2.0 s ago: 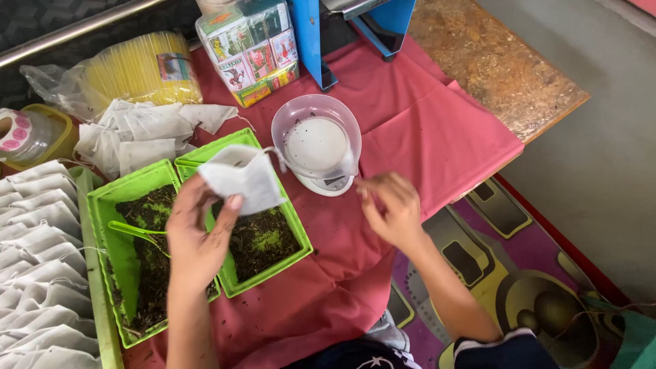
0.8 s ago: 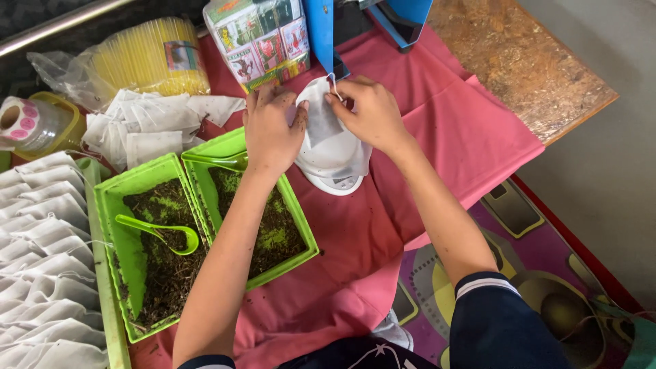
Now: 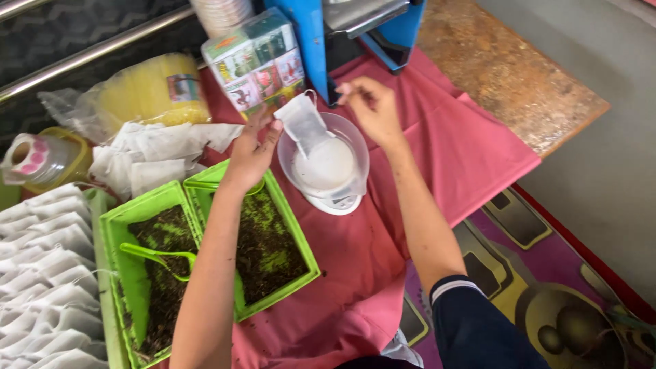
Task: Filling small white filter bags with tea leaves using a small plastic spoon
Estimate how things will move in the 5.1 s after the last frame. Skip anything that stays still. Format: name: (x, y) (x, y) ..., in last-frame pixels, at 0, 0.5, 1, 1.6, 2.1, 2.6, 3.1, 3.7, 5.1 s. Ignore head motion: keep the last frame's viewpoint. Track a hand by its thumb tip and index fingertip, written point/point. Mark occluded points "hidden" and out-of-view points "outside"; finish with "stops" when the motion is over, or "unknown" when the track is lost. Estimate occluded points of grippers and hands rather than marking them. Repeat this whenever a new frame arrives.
filled white filter bag: (303, 123) (303, 123) (302, 121) (260, 161) (225, 251) outside outside hidden outside
left hand: (280, 122)/(267, 106) (271, 122)/(272, 108) (283, 117)/(276, 111) (229, 151)/(227, 145) (216, 255)/(216, 245) outside outside (58, 241)/(60, 226) (188, 200)/(177, 180)
right hand: (346, 90)/(339, 90) (349, 84)/(339, 95) (348, 86)/(340, 97) (307, 174)/(307, 153) (229, 236)/(241, 234) outside outside (131, 172)/(141, 160) (194, 211)/(193, 203)

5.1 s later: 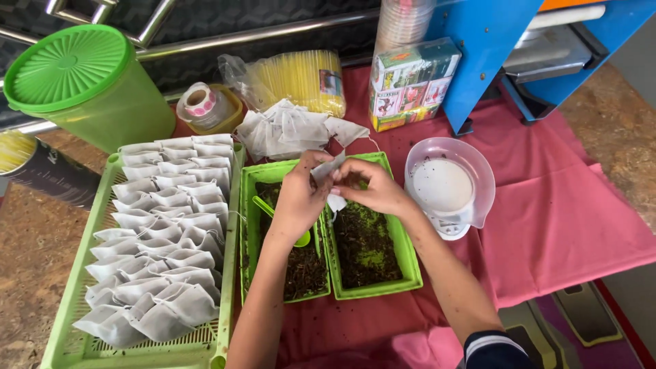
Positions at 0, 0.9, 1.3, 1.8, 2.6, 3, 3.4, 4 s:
white drawstring filter bag: (331, 179) (330, 186) (331, 188) (337, 194) (313, 219) (315, 225) (311, 229) (314, 233)
left hand: (331, 178)/(330, 159) (327, 199)/(324, 173) (315, 190)/(319, 180) (326, 200)/(329, 192) (306, 186)/(296, 195) (300, 193)/(294, 198) (292, 186)/(293, 195) (298, 193)/(297, 202)
right hand: (334, 189)/(335, 182) (340, 179)/(338, 169) (338, 181)/(324, 181) (344, 189)/(344, 178) (329, 208)/(308, 197) (319, 219)/(302, 209) (308, 233)/(287, 213) (313, 230)/(295, 216)

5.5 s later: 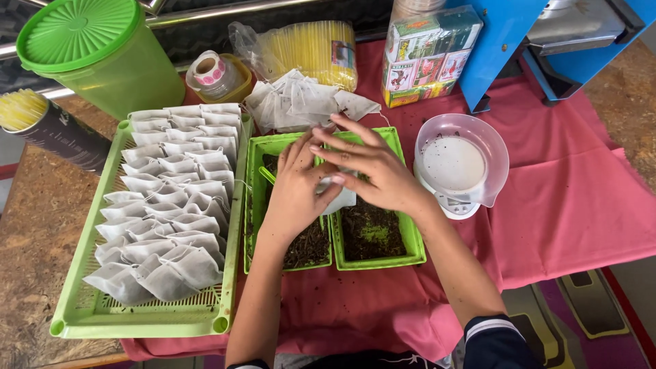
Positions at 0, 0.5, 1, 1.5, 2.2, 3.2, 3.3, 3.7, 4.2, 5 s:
white drawstring filter bag: (338, 196) (343, 212) (310, 199) (293, 194) (311, 205) (330, 183) (329, 190) (338, 179) (335, 162) (333, 173)
left hand: (345, 178)/(337, 180) (343, 187)/(338, 190) (291, 165)/(293, 175) (267, 159)/(275, 172) (295, 169)/(298, 180) (332, 169)/(325, 171) (334, 168)/(330, 166) (335, 165)/(324, 171) (339, 168)/(330, 157) (320, 166)/(314, 160)
right hand: (331, 175)/(313, 151) (370, 161)/(329, 126) (340, 167)/(323, 131) (340, 166)/(323, 150) (350, 156)/(344, 146) (334, 201)/(311, 175) (335, 177)/(318, 158) (344, 169)/(339, 160) (345, 176)/(347, 168) (351, 165)/(344, 155)

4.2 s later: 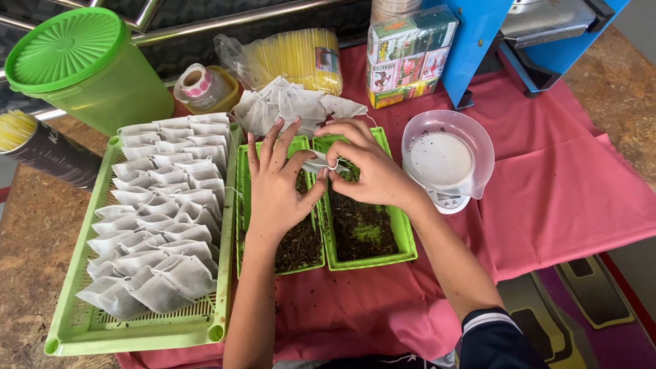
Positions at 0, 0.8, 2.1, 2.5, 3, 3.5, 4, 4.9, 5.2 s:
white drawstring filter bag: (322, 164) (320, 175) (316, 168) (324, 165) (322, 164) (278, 146) (270, 151) (242, 145) (229, 144)
green plastic spoon: (290, 209) (290, 209) (290, 209) (290, 209) (290, 209) (290, 209) (282, 214) (249, 173) (249, 192)
left hand: (326, 169)/(317, 159) (308, 168)/(301, 163) (295, 160)/(298, 141) (296, 161)/(298, 157) (300, 161)/(298, 160) (261, 143)/(259, 137) (255, 143)/(252, 142) (220, 149)/(219, 141) (209, 147)/(206, 143)
right hand: (333, 177)/(334, 168) (338, 166)/(330, 156) (332, 157)/(320, 148) (334, 151)/(325, 136) (336, 146)/(329, 133) (322, 172)/(312, 155) (266, 195)/(267, 173) (275, 160)/(272, 143) (277, 185)/(271, 182)

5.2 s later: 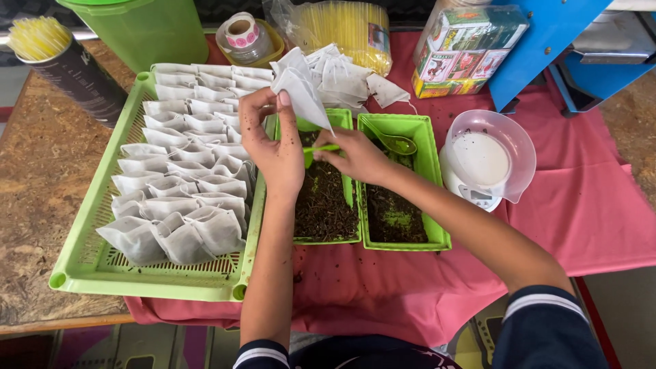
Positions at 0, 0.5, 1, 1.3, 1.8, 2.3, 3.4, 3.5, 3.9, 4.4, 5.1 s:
white drawstring filter bag: (302, 96) (305, 97) (312, 100) (322, 95) (337, 146) (342, 156) (347, 153) (349, 164) (353, 174) (367, 164) (358, 150)
green plastic spoon: (316, 151) (316, 194) (321, 183) (354, 164) (396, 151) (405, 140) (402, 142) (403, 142) (400, 144) (398, 149) (404, 149)
left hand: (282, 96)/(279, 90) (287, 92)/(283, 90) (293, 92)/(294, 85) (304, 103)/(315, 92) (327, 143)/(336, 138) (345, 154)/(349, 147) (351, 152)/(357, 136) (355, 155)/(364, 136) (359, 161)/(368, 133) (375, 176)/(391, 148) (364, 164)/(365, 132)
right hand: (320, 153)/(314, 149) (321, 194)/(319, 194) (322, 183)/(322, 185) (357, 163)/(358, 164) (399, 148)/(398, 149) (408, 140)/(409, 139) (405, 140)/(404, 140) (405, 140)/(405, 140) (399, 144)/(400, 144) (384, 155)/(384, 155) (390, 152)/(388, 146)

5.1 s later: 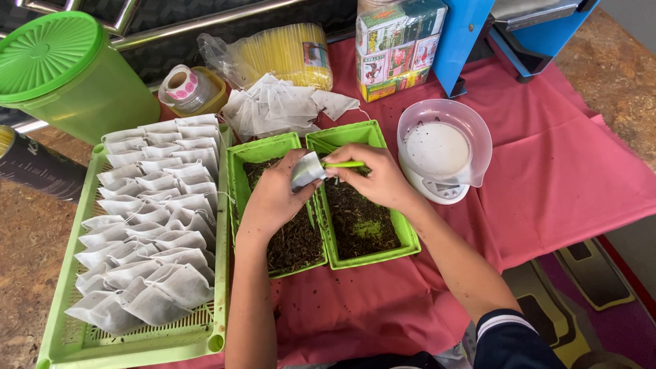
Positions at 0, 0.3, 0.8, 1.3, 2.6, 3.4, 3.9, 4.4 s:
white drawstring filter bag: (308, 171) (301, 177) (294, 172) (234, 154) (233, 150) (283, 172) (274, 177) (255, 166)
green plastic spoon: (336, 165) (331, 164) (335, 142) (292, 243) (304, 176) (296, 134) (268, 155) (304, 143)
left hand: (317, 184)/(311, 153) (318, 178)/(312, 159) (310, 166)/(304, 151) (249, 143)/(230, 135) (247, 152)/(220, 127) (298, 169)/(289, 143) (285, 164)/(275, 136) (246, 141)/(258, 136)
right hand: (333, 168)/(328, 163) (339, 170)/(331, 166) (359, 156)/(347, 147) (303, 244)/(300, 242) (316, 160)/(312, 161) (308, 134)/(297, 126) (292, 162)/(271, 161) (314, 140)/(316, 122)

